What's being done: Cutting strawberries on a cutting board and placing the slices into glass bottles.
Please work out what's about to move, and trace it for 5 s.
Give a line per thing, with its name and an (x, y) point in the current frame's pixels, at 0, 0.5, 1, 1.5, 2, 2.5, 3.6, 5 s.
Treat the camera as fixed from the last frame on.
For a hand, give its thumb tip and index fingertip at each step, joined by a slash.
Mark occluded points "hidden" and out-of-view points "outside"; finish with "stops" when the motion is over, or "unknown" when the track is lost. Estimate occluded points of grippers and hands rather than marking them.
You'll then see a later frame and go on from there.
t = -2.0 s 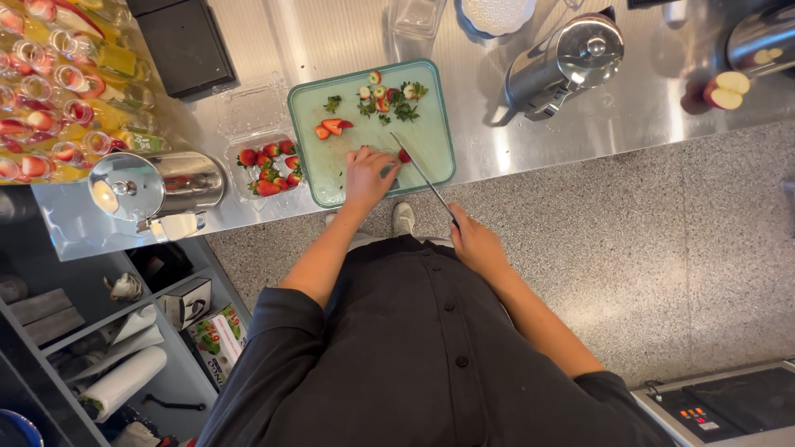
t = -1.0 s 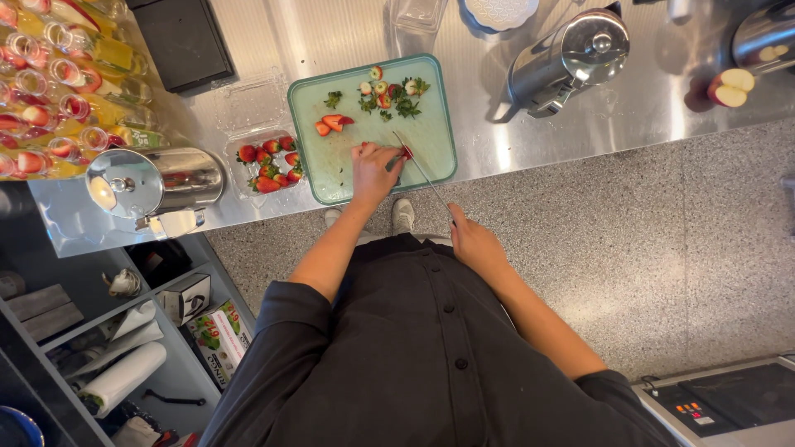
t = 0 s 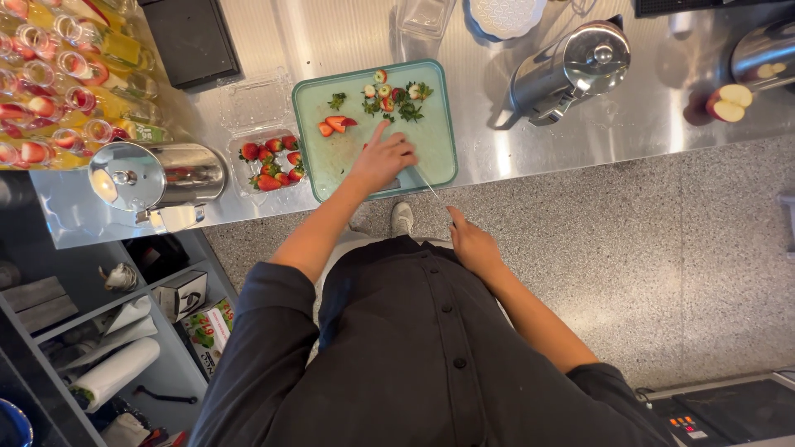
black-handled kitchen knife: (430, 187) (451, 201) (495, 186) (469, 177) (453, 163) (378, 132) (384, 150) (450, 156)
hulled strawberry piece: (395, 146) (383, 139) (371, 132) (367, 148) (353, 152) stops
left hand: (405, 162)/(412, 162) (407, 162)/(414, 161) (381, 143)/(381, 129) (369, 159)/(362, 139) (335, 167)/(328, 151) (39, 145)/(39, 140) (277, 151)/(279, 143) (412, 218)/(412, 198)
right hand: (454, 229)/(452, 211) (481, 246)/(481, 226) (510, 234)/(511, 216) (489, 222)/(488, 205) (475, 211)/(475, 195) (402, 185)/(403, 169) (395, 183)/(398, 169) (414, 212)/(433, 192)

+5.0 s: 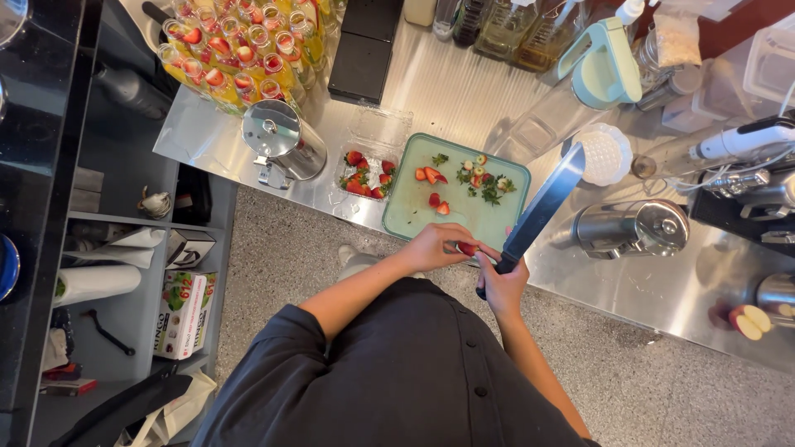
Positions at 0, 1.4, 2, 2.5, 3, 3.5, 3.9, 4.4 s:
black-handled kitchen knife: (530, 221) (497, 247) (496, 247) (493, 246) (505, 237) (501, 231) (498, 231) (500, 250)
red strawberry: (467, 248) (486, 221) stops
leafy strawberry top: hidden hidden hidden hidden (500, 205) (486, 171) (496, 165) hidden
left hand: (468, 259)/(477, 242) (485, 229)/(484, 220) (484, 229)/(484, 219) (484, 228)/(484, 220) (478, 235)/(485, 216) (490, 205)/(491, 181) (497, 206)/(500, 172) (476, 229)/(477, 222)
right hand: (479, 253)/(501, 243) (498, 291)/(503, 277) (496, 292)/(502, 278) (495, 288)/(498, 276) (511, 282)/(526, 265) (507, 271)/(521, 253) (507, 273)/(519, 255) (503, 296)/(507, 283)

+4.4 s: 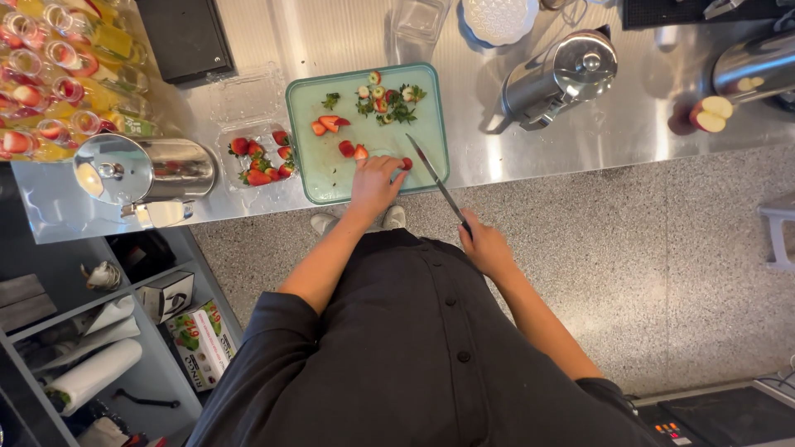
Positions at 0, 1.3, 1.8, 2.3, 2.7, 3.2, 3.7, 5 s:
black-handled kitchen knife: (440, 185) (425, 184) (428, 182) (426, 184) (426, 185) (430, 188) (441, 197) (471, 198)
left hand: (407, 174)/(404, 167) (405, 168)/(406, 155) (402, 171)/(404, 139) (398, 176)/(406, 149) (394, 173)/(403, 155) (396, 168)/(401, 160) (398, 167)/(402, 161) (401, 175)/(411, 163)
right hand: (460, 230)/(460, 214) (451, 224)/(450, 209) (452, 222)/(451, 204) (451, 221)/(448, 203) (452, 219)/(449, 202) (453, 218)/(452, 204) (463, 222)/(458, 209) (505, 232)/(503, 210)

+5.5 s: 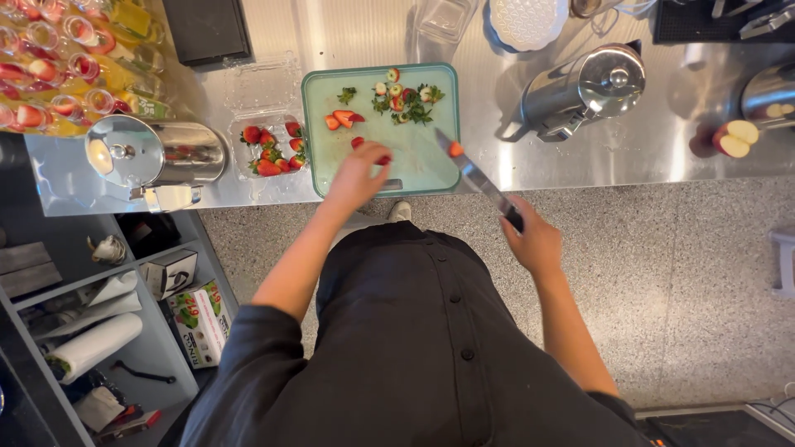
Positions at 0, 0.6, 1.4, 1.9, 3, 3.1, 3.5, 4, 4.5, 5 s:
black-handled kitchen knife: (481, 181) (427, 156) (441, 154) stops
red strawberry: (384, 159) (340, 183) (223, 185) (43, 166) outside outside outside outside outside outside
thin strawberry slice: (455, 149) (389, 140) (369, 156) (370, 148) outside outside outside hidden hidden hidden
left hand: (387, 171)/(394, 160) (336, 181)/(342, 173) (220, 189)/(221, 168) (40, 174)/(42, 153) outside outside outside outside outside outside
right hand: (502, 222)/(512, 200) (452, 174)/(456, 159) (371, 166)/(370, 148) (372, 151)/(372, 141) outside outside outside outside outside outside

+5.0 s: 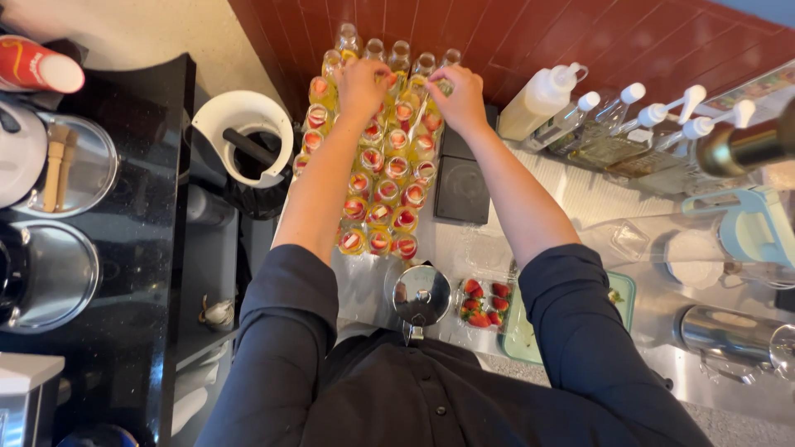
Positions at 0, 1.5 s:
right hand: (428, 84)/(431, 84) (593, 314)/(599, 303)

